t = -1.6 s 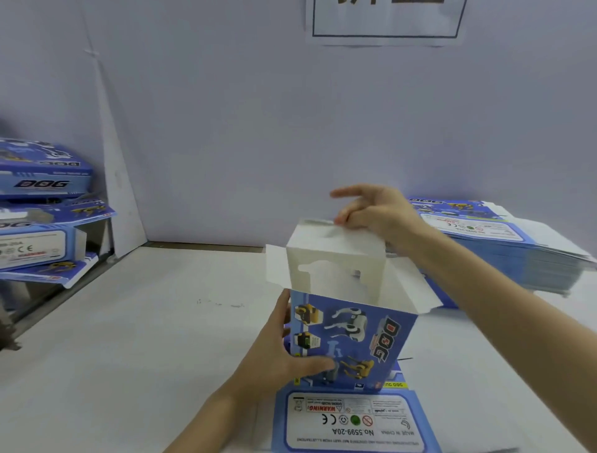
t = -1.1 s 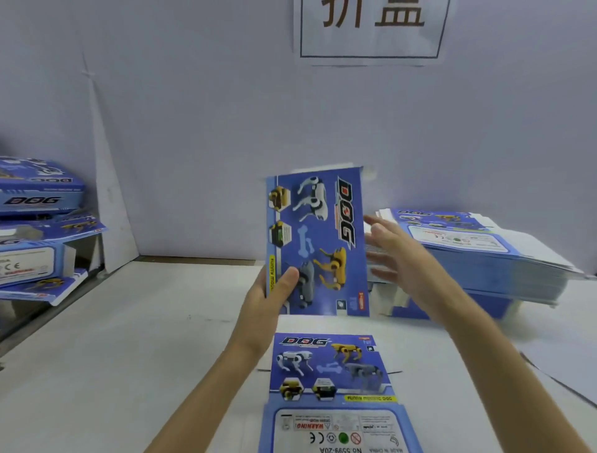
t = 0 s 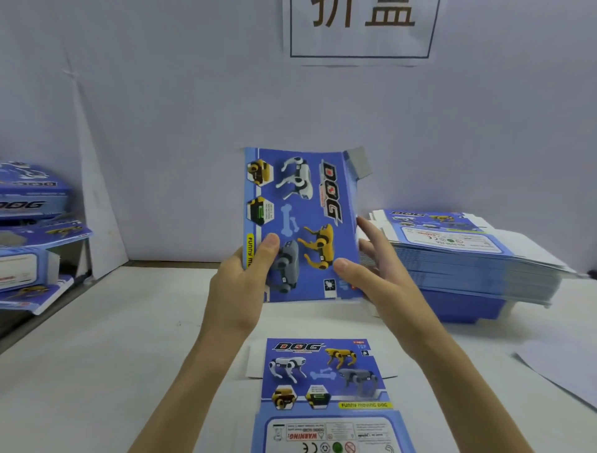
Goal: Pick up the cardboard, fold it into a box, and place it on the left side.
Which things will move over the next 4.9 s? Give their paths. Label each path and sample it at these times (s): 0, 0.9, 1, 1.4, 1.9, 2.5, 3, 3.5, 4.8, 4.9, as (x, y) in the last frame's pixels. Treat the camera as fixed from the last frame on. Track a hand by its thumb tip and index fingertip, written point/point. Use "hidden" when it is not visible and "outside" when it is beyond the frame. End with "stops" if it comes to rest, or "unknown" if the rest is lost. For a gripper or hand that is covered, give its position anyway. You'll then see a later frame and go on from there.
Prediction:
blue DOG toy carton: (301, 225) (332, 240) (328, 242) (149, 160) (25, 129) stops
blue DOG toy carton: (326, 400) (326, 400) (326, 400) (326, 400) (326, 400) (333, 398) (361, 217) (346, 223) (325, 235) (319, 207)
left hand: (270, 235)/(281, 260) (302, 292)/(291, 238) (288, 302)/(271, 239) (133, 205)/(155, 215) (286, 342)/(281, 316) (275, 338)/(256, 317) (276, 262)/(261, 212) (325, 293)/(323, 303) (320, 273)/(306, 276) (300, 273)/(285, 257)
right hand: (336, 265)/(354, 212) (331, 280)/(339, 243) (327, 287)/(332, 252) (323, 287)/(319, 242) (290, 320)/(286, 292) (332, 295)/(324, 274) (366, 246)/(384, 219) (330, 266)/(394, 203) (366, 277)/(347, 232) (366, 291)/(340, 228)

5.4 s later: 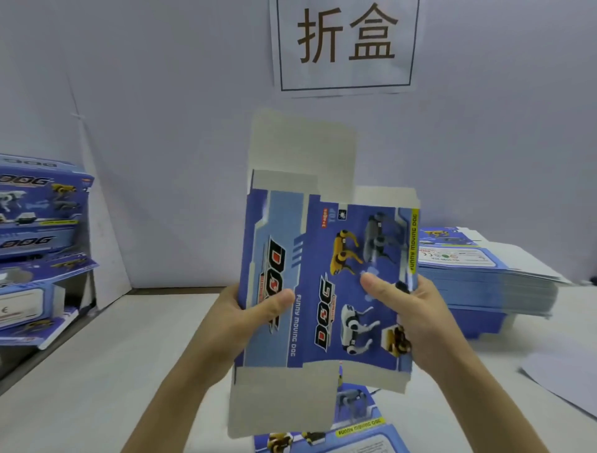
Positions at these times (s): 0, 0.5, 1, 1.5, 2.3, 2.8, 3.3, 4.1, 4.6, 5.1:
blue DOG toy carton: (326, 280) (332, 281) (333, 284) (326, 279) (339, 282) (345, 281) (355, 296) (343, 296) (344, 295) (351, 283)
left hand: (294, 294)/(287, 283) (279, 286)/(274, 271) (281, 287)/(276, 270) (279, 281)/(261, 251) (321, 344)/(293, 261) (323, 348)/(289, 252) (325, 355)/(308, 264) (332, 353)/(317, 264) (326, 352)/(307, 263) (342, 325)/(303, 242)
right hand: (360, 280)/(363, 300) (369, 275)/(370, 292) (370, 272)/(367, 273) (367, 273)/(365, 271) (386, 261)/(374, 268) (385, 246)/(381, 287) (411, 237)/(394, 261) (394, 256)/(398, 296) (374, 287)/(369, 279) (407, 281)/(410, 309)

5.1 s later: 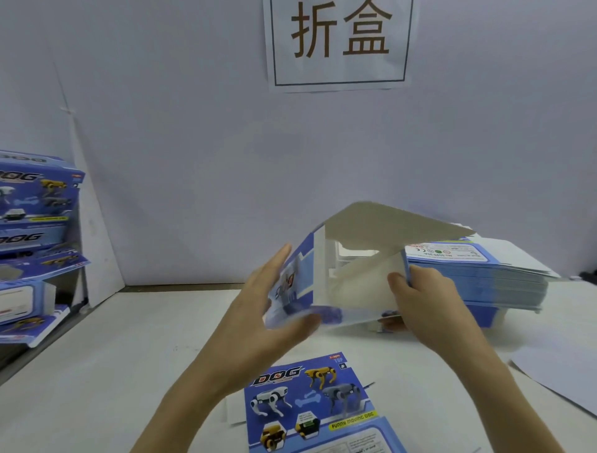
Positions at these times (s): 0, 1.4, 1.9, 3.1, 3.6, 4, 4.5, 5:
blue DOG toy carton: (340, 276) (310, 288) (309, 276) (294, 283) (292, 289) (287, 293) (288, 293) (265, 307)
left hand: (334, 319)/(295, 237) (270, 265)/(270, 287) (328, 360)/(256, 220) (320, 351)/(267, 211) (323, 347)/(281, 220) (329, 355)/(295, 240) (327, 348)/(281, 229) (342, 338)/(279, 238)
right hand: (400, 276)/(402, 303) (345, 287)/(340, 248) (331, 263)/(335, 302) (349, 274)/(330, 276) (383, 253)/(391, 222) (410, 235)/(373, 218) (378, 246)/(357, 248) (317, 275)/(306, 244)

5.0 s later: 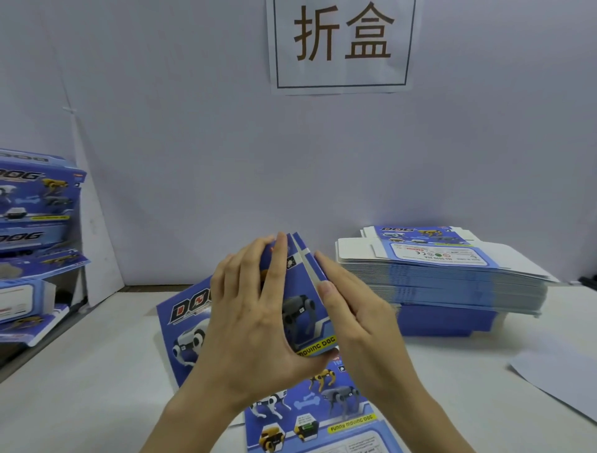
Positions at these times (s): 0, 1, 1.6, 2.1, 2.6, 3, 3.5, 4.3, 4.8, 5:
blue DOG toy carton: (266, 308) (251, 307) (265, 301) (284, 253) (315, 344) (315, 346) (311, 338) (313, 358) (313, 360) (319, 375)
left hand: (342, 340)/(281, 240) (328, 339)/(284, 235) (338, 370)/(309, 246) (270, 273)/(263, 254) (306, 341)/(286, 272) (303, 325)/(289, 278) (282, 305)/(278, 253) (276, 351)/(267, 310) (306, 367)/(274, 304) (303, 391)/(293, 332)
right hand: (318, 277)/(308, 246) (285, 338)/(307, 238) (303, 309)/(340, 222) (329, 299)/(331, 270) (351, 283)/(328, 273) (362, 298)/(337, 292) (365, 288)/(357, 269) (356, 318)/(354, 290) (364, 316)/(357, 298) (365, 256)/(380, 215)

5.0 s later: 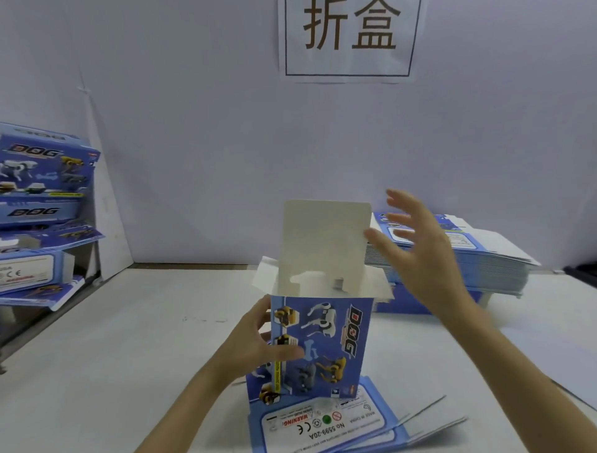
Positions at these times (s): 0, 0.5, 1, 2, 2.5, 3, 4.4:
blue DOG toy carton: (320, 334) (320, 335) (321, 335) (317, 332) (320, 330) (286, 293) (317, 221)
left hand: (305, 350)/(297, 302) (306, 351)/(297, 304) (308, 351)/(296, 303) (305, 350)/(288, 300) (310, 353)/(287, 302) (274, 313)/(275, 299) (283, 227)/(306, 240)
right hand: (365, 231)/(380, 195) (323, 271)/(335, 274) (327, 237)/(325, 227) (318, 206)/(313, 216) (318, 218)/(317, 214) (323, 288)/(332, 251) (349, 245)/(339, 209)

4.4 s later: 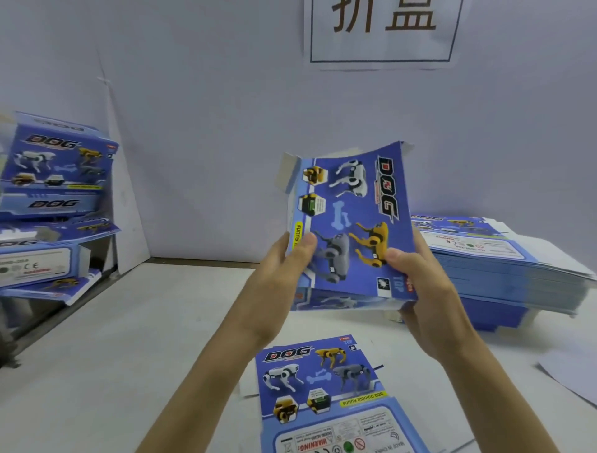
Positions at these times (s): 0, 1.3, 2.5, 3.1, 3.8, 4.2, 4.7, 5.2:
blue DOG toy carton: (350, 227) outside hidden hidden hidden hidden hidden hidden
blue DOG toy carton: (328, 402) (328, 402) (333, 217) (331, 218) (352, 210) (366, 225) (347, 266) (354, 263)
left hand: (307, 231)/(332, 246) (287, 338)/(277, 310) (281, 235)/(276, 215) (327, 282)/(338, 285) (338, 258)/(339, 240) (307, 275)/(314, 257) (312, 267)/(303, 248) (307, 264)/(300, 250)
right hand: (383, 254)/(372, 211) (316, 308)/(308, 285) (371, 257)/(396, 221) (330, 284)/(358, 217) (398, 261)/(401, 228) (423, 246)/(398, 259) (385, 262)/(387, 257) (399, 259)/(390, 242)

